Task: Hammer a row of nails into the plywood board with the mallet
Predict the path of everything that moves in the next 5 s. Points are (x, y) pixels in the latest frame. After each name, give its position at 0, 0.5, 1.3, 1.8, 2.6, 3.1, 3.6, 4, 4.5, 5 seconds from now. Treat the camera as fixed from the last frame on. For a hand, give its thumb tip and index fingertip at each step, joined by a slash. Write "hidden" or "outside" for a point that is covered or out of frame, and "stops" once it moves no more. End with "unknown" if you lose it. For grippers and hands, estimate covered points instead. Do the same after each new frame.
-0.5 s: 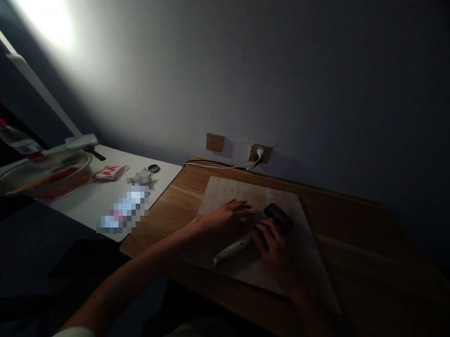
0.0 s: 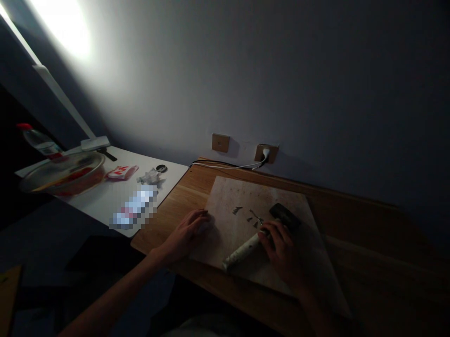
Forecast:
black-headed mallet with pale handle: (262, 236) (261, 238) (263, 238) (263, 239) (263, 238) (265, 240) (297, 253) (325, 266) stops
plywood board: (262, 234) (262, 234) (262, 234) (262, 234) (262, 234) (259, 236) (289, 239) (315, 247) stops
left hand: (204, 231)/(210, 221) (205, 231)/(210, 218) (207, 231)/(211, 217) (204, 226)/(208, 220) (202, 227)/(207, 219) (204, 235)/(212, 224) (228, 245)/(236, 236) (228, 234)/(236, 227) unknown
right hand: (260, 234)/(259, 230) (261, 233)/(261, 232) (262, 233)/(260, 231) (262, 233)/(260, 231) (262, 233)/(261, 231) (265, 234)/(263, 233) (299, 243)/(294, 242) (328, 253)/(319, 250) stops

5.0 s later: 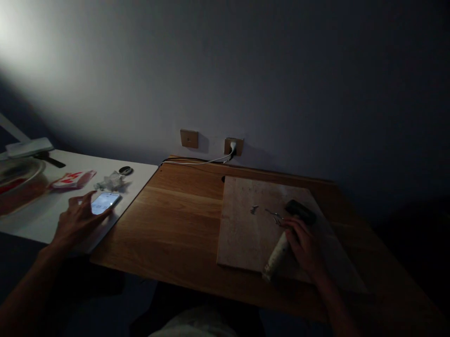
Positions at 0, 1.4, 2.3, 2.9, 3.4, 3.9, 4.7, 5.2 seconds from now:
black-headed mallet with pale handle: (287, 240) (295, 237) (296, 238) (294, 240) (294, 239) (292, 239) (281, 214) (282, 214)
right hand: (288, 229)/(282, 226) (296, 225)/(291, 223) (298, 223)/(297, 221) (296, 222)/(299, 218) (295, 222)/(298, 218) (292, 223)/(295, 217) (272, 199)/(276, 193) (271, 198)/(270, 203)

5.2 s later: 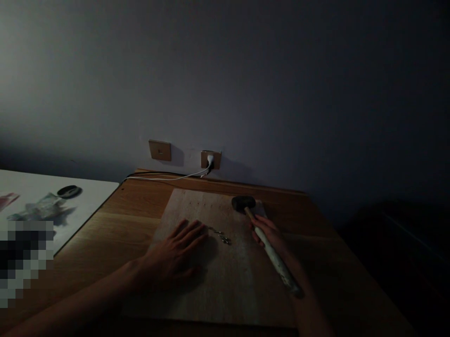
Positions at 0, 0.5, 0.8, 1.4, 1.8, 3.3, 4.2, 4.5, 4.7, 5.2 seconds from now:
black-headed mallet with pale handle: (262, 238) (263, 237) (265, 237) (265, 236) (264, 236) (264, 237) (269, 237) (271, 237) (275, 235) (266, 233)
small metal nail: hidden hidden (217, 232) (214, 218) (201, 202) (221, 209) (249, 206) (249, 206) (249, 205) (247, 202)
left hand: (197, 270)/(210, 237) (208, 238)/(215, 230) (213, 234)/(216, 231) (204, 222)/(215, 221) (192, 204)/(201, 206) (218, 211)/(223, 213) (244, 211)/(250, 208) (244, 211)/(249, 209) (243, 211)/(247, 210) (241, 207)/(245, 205)
right hand: (250, 220)/(250, 224) (253, 222)/(251, 220) (253, 222)/(253, 222) (257, 217)/(257, 216) (256, 217)/(256, 214) (255, 218)/(254, 214) (257, 223)/(259, 209) (259, 222)/(260, 212) (264, 222)/(263, 212) (256, 221)/(258, 208)

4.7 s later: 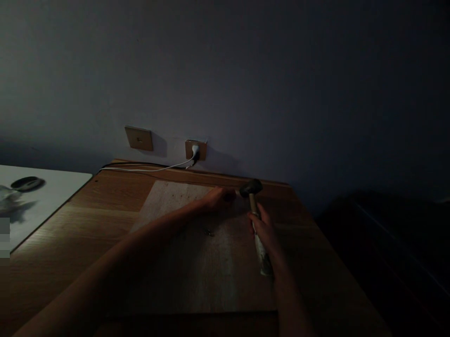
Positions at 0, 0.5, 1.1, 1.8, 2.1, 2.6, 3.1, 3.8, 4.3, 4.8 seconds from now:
black-headed mallet with pale handle: (257, 225) (250, 223) (247, 219) (250, 222) (254, 222) (253, 223) (251, 225) stops
small metal nail: (234, 197) (232, 193) (230, 191) (230, 191) (230, 193) (228, 190) stops
left hand: (228, 203)/(232, 202) (226, 199)/(230, 197) (224, 198)/(227, 197) (224, 198)/(231, 193) (225, 198)/(229, 195) (226, 198)/(231, 189) stops
right hand: (247, 213)/(247, 203) (240, 211)/(244, 199) (238, 208)/(239, 199) (238, 207)/(242, 199) (244, 208)/(248, 212) (243, 212)/(243, 212) (241, 214)/(239, 212) (241, 214)/(239, 207) (242, 214)/(242, 211) (240, 217)/(238, 207)

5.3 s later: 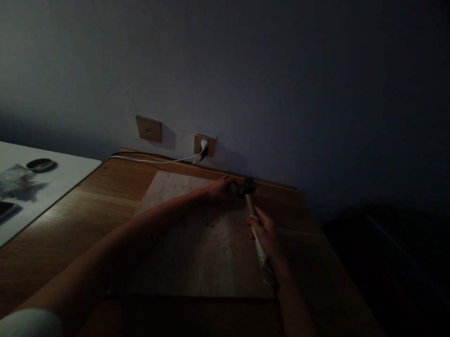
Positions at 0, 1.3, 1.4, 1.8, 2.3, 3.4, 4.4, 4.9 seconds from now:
black-headed mallet with pale handle: (255, 228) (254, 229) (255, 230) (254, 228) (242, 227) stops
small metal nail: (234, 186) (226, 188) (225, 188) (226, 190) (224, 187) (222, 191) stops
left hand: (230, 198)/(236, 187) (221, 191)/(226, 191) (221, 192)/(226, 192) (222, 193)/(227, 193) (220, 193)/(228, 185) (216, 196)/(218, 190) (200, 206)/(206, 207) (199, 215)/(209, 215)
right hand: (246, 216)/(244, 207) (245, 216)/(245, 207) (245, 216)/(245, 206) (244, 215)/(244, 206) (234, 216)/(233, 205) (237, 213)/(238, 205) stops

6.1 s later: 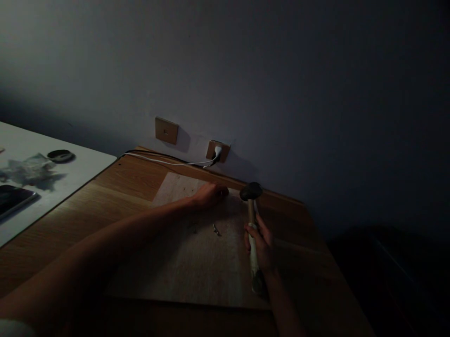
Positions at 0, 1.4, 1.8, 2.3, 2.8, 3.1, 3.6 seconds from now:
black-headed mallet with pale handle: (253, 236) (239, 235) (242, 232) (258, 232) (259, 239) (243, 246) (238, 257)
small metal nail: hidden hidden hidden (215, 228) (215, 217) (214, 187) (212, 190)
left hand: (219, 196)/(225, 197) (221, 198)/(228, 186) (219, 197)/(225, 189) (211, 230)/(215, 227) (213, 210)/(220, 213) (211, 193)/(215, 191) (210, 195)/(213, 194)
right hand: (246, 222)/(245, 211) (231, 222)/(230, 213) (236, 220)/(236, 215) (258, 213)/(256, 221) (252, 217)/(248, 217) (230, 228)/(230, 229) (227, 242)/(228, 236)

